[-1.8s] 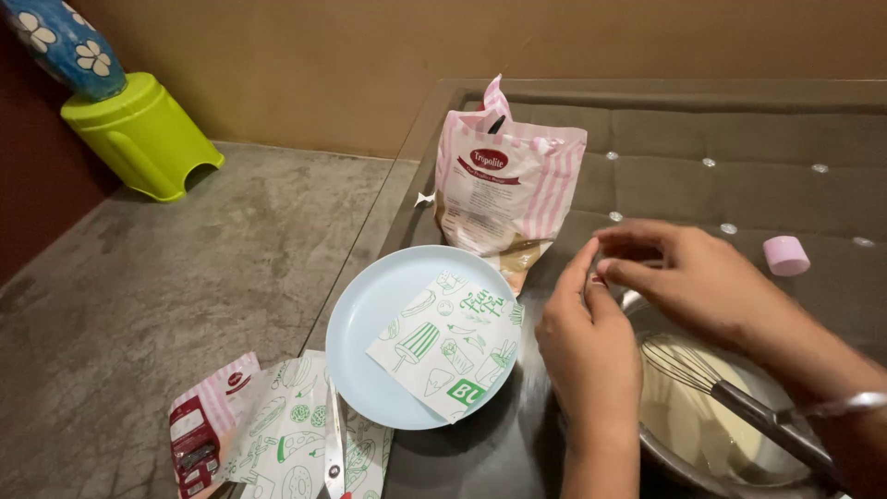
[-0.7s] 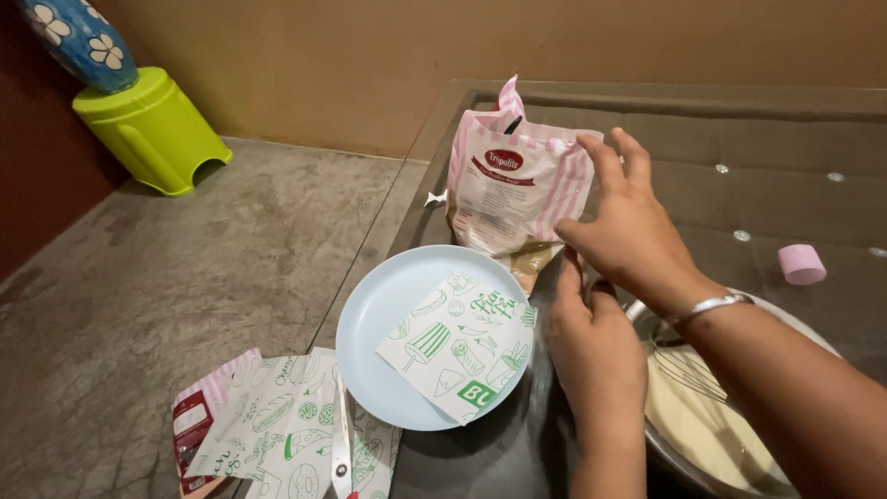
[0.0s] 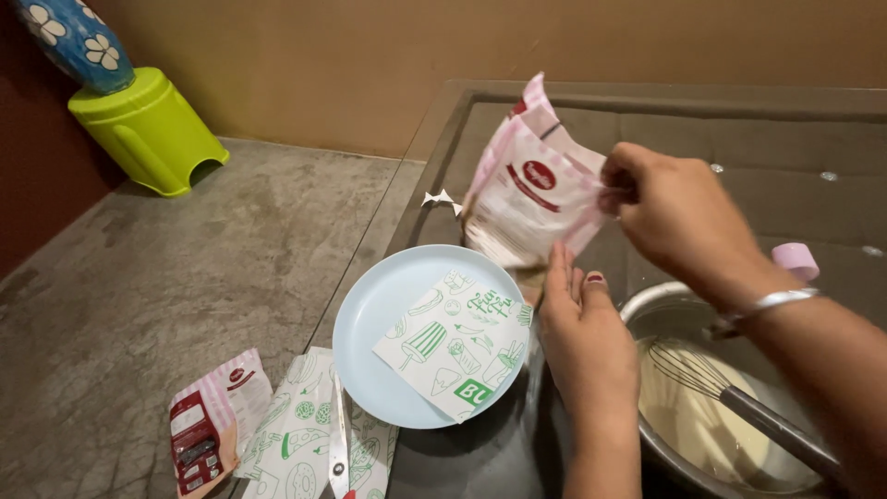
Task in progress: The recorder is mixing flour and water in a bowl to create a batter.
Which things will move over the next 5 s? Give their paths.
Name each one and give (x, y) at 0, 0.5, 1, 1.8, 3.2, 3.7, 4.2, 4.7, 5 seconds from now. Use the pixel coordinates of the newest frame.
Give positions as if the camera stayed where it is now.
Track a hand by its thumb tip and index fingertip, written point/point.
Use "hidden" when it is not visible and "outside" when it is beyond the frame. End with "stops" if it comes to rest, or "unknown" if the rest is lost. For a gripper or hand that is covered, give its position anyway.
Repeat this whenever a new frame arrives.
pink and white flour bag: (535, 187) (579, 230) (582, 233) (566, 212) (558, 223) (565, 238) (574, 256) (579, 252) (580, 251)
steel measuring cup with black handle: (549, 133) (549, 133) (609, 194) (601, 236) hidden (584, 267) (597, 249) hidden hidden
left hand: (592, 277)/(560, 241) (602, 274)/(558, 226) (608, 268)/(551, 205) (592, 253)/(574, 234) (587, 284)/(541, 233) (580, 283)/(551, 224) (530, 261)/(494, 250) (588, 256)/(522, 254) (609, 261)/(538, 244)
right hand: (630, 198)/(609, 181) (662, 233)/(658, 233) (627, 224)/(596, 179) (611, 238)/(576, 225) (591, 246)/(581, 243) (590, 262)/(579, 257) (609, 235)/(602, 241) (622, 252)/(598, 247) (614, 257)/(591, 251)

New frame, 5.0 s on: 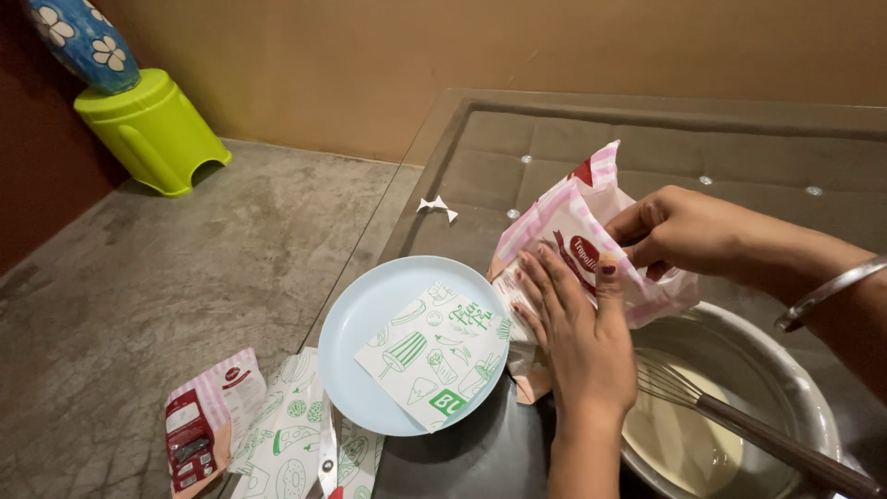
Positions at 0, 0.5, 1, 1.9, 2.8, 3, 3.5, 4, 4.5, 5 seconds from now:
pink and white flour bag: (579, 256) (566, 253) (564, 258) (574, 257) (549, 265) (544, 262) (547, 265) (550, 256) (541, 263) (555, 261)
steel measuring cup with black handle: hidden hidden hidden hidden (619, 241) (618, 243) (595, 241) (609, 239) (624, 236) (651, 229)
left hand: (608, 266)/(538, 248) (576, 258)/(517, 262) (575, 263)/(519, 259) (602, 263)/(521, 258) (682, 265)/(649, 217) (649, 252)/(593, 219) (590, 251)/(571, 202) (636, 258)/(563, 227) (585, 248)/(558, 210) (598, 307)/(585, 332)
right hand: (615, 263)/(591, 257) (611, 253)/(599, 238) (609, 263)/(592, 259) (616, 266)/(599, 268) (694, 232)/(680, 239) (705, 242)/(684, 245) (618, 254)/(616, 237) (626, 266)/(600, 261) (719, 239)/(696, 229) (782, 233)/(744, 222)

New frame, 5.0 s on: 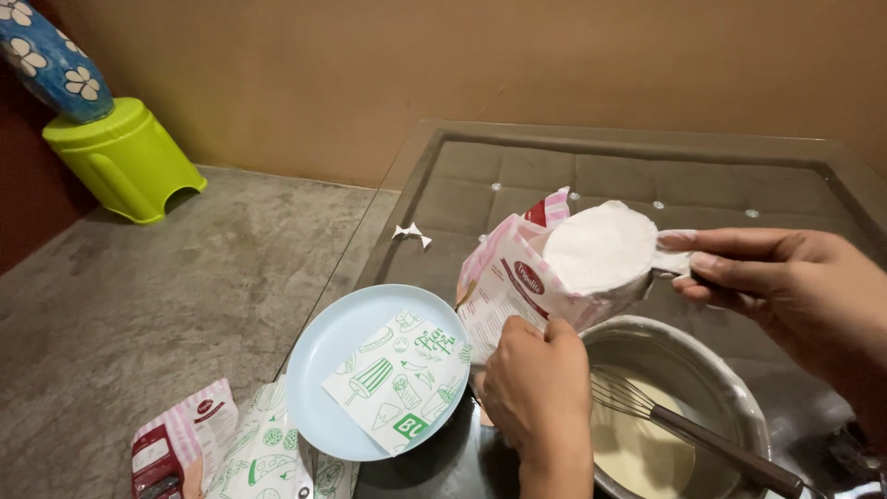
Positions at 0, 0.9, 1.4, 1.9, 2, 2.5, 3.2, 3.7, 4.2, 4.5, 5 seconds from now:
pink and white flour bag: (516, 284) (487, 272) (504, 274) stops
steel measuring cup with black handle: (600, 254) (634, 273) (652, 347) (678, 368) (687, 364) (656, 374) (657, 389) (654, 390) (654, 395) (659, 396) (647, 403)
left hand: (553, 326)/(544, 350) (544, 302)/(522, 278) (565, 317)/(565, 312) (550, 344)/(565, 338) (552, 348)/(560, 340) (559, 353)/(570, 349) (553, 351)/(573, 344) (559, 346)/(579, 339) (582, 342)/(609, 353) (593, 345)/(615, 348) (590, 357)/(590, 338)
right hand: (708, 257)/(678, 246) (757, 285)/(727, 273) (760, 370)/(738, 347) (777, 409)/(757, 379) (792, 417)/(765, 378) (756, 458)/(726, 411) (787, 462)/(749, 423) (783, 460)/(756, 429) (777, 459)/(749, 400) (752, 452)/(742, 404) (723, 426)/(720, 406)

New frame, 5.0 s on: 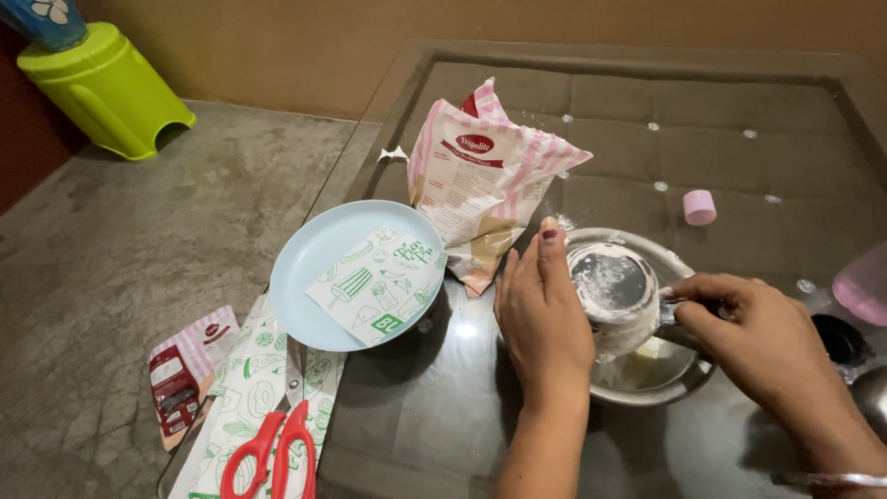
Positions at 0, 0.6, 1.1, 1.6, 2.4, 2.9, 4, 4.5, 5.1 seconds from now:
steel measuring cup with black handle: (613, 295) (615, 299) (623, 293) (616, 286) (621, 301) (624, 297) (627, 294) (632, 255) (624, 118)
left hand: (550, 234)/(557, 228) (561, 243)/(564, 240) (562, 244)/(565, 243) (558, 242)/(563, 241) (556, 239)/(567, 246) (556, 237)/(578, 252) (560, 240)/(580, 248) (563, 212)/(570, 213) (530, 160)/(534, 134)
right hand: (678, 308)/(680, 295) (683, 309)/(689, 294) (690, 304)/(692, 293) (691, 292)/(678, 279) (694, 289)/(686, 275) (696, 285)/(687, 269) (706, 282)/(696, 266) (721, 266)/(722, 250) (722, 134)/(699, 124)

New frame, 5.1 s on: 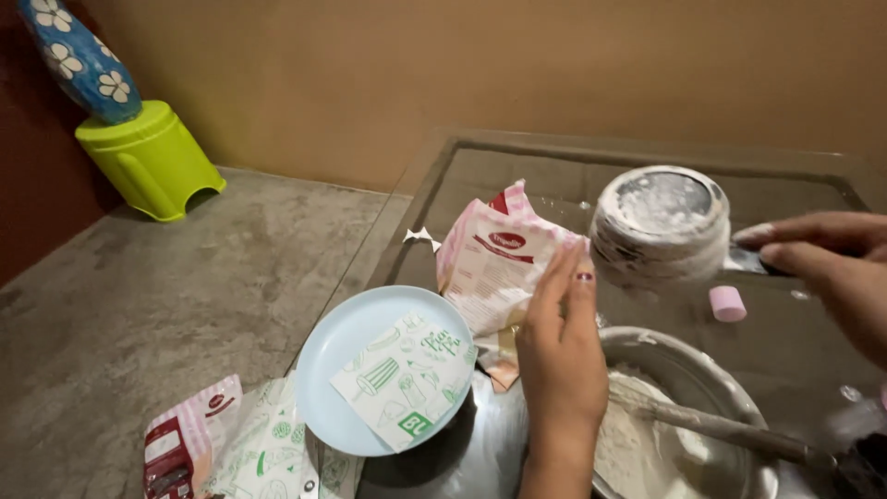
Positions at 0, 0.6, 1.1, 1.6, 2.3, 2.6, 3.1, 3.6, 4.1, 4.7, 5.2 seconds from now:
pink and white flour bag: (499, 274) (499, 274) (499, 274) (499, 274) (499, 274) (553, 270) (556, 273) (550, 284) (542, 279) (534, 291) (530, 294)
steel measuring cup with black handle: (661, 227) (574, 161) (522, 160) (532, 166) (515, 177) (536, 190) (522, 183) (524, 197) (544, 134) (526, 214) (514, 220)
left hand: (578, 277)/(580, 248) (565, 280)/(549, 253) (563, 284)/(543, 253) (561, 286)/(543, 254) (537, 256)/(515, 230) (524, 194)/(504, 181) (511, 207)/(505, 211) (520, 229)/(506, 225) (523, 241)/(507, 224) (512, 242)/(492, 219) (513, 224)/(495, 213)
right hand: (766, 254)/(740, 240) (663, 158)/(657, 149) (589, 149)/(577, 145) (600, 149)/(587, 148) (597, 187)/(591, 170) (581, 198)/(576, 191) (507, 190)/(517, 174) (548, 241)/(536, 225) (634, 101)/(623, 95) (611, 174)/(590, 161) (534, 188)/(520, 188)

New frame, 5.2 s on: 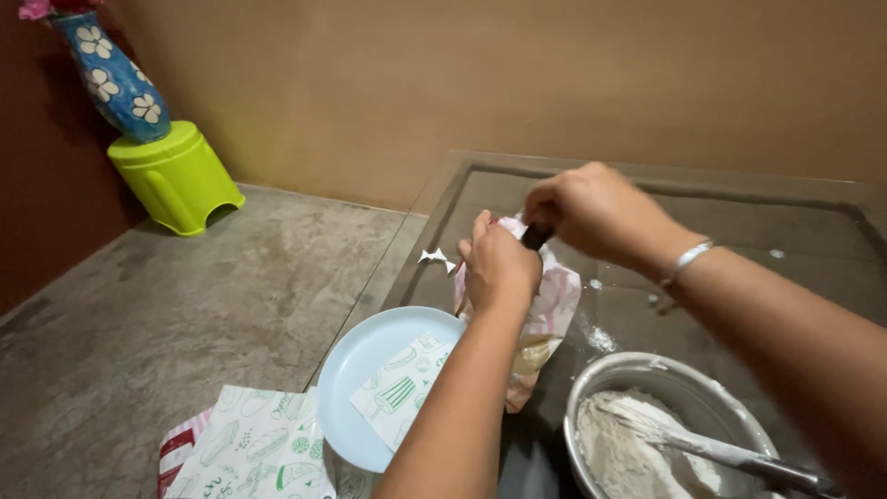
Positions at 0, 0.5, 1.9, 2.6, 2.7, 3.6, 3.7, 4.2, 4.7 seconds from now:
steel measuring cup with black handle: (527, 245) (547, 271) hidden hidden hidden hidden hidden hidden hidden
metal whisk: (689, 442) (689, 442) (718, 457) (694, 443) (710, 437) (710, 447) (728, 449) (721, 424) (764, 492)
steel mixing bowl: (671, 439) (671, 439) (671, 439) (691, 472) (691, 472) (679, 466) (681, 468) (685, 471) (696, 468)
left hand: (526, 248)/(507, 237) (518, 256)/(506, 215) (632, 426)/(603, 393) (590, 420)/(588, 403) (585, 419)/(581, 400) (597, 420)/(593, 413) (595, 421)/(590, 412) (598, 414)/(598, 404) (595, 411)/(597, 403)
right hand: (546, 216)/(532, 216) (551, 263)/(545, 254) (802, 470)/(829, 492) (726, 452)/(721, 439) (740, 436)/(741, 426) (702, 423)/(727, 431) (738, 406)/(758, 422) (730, 415)/(744, 419) (771, 460)/(778, 481)

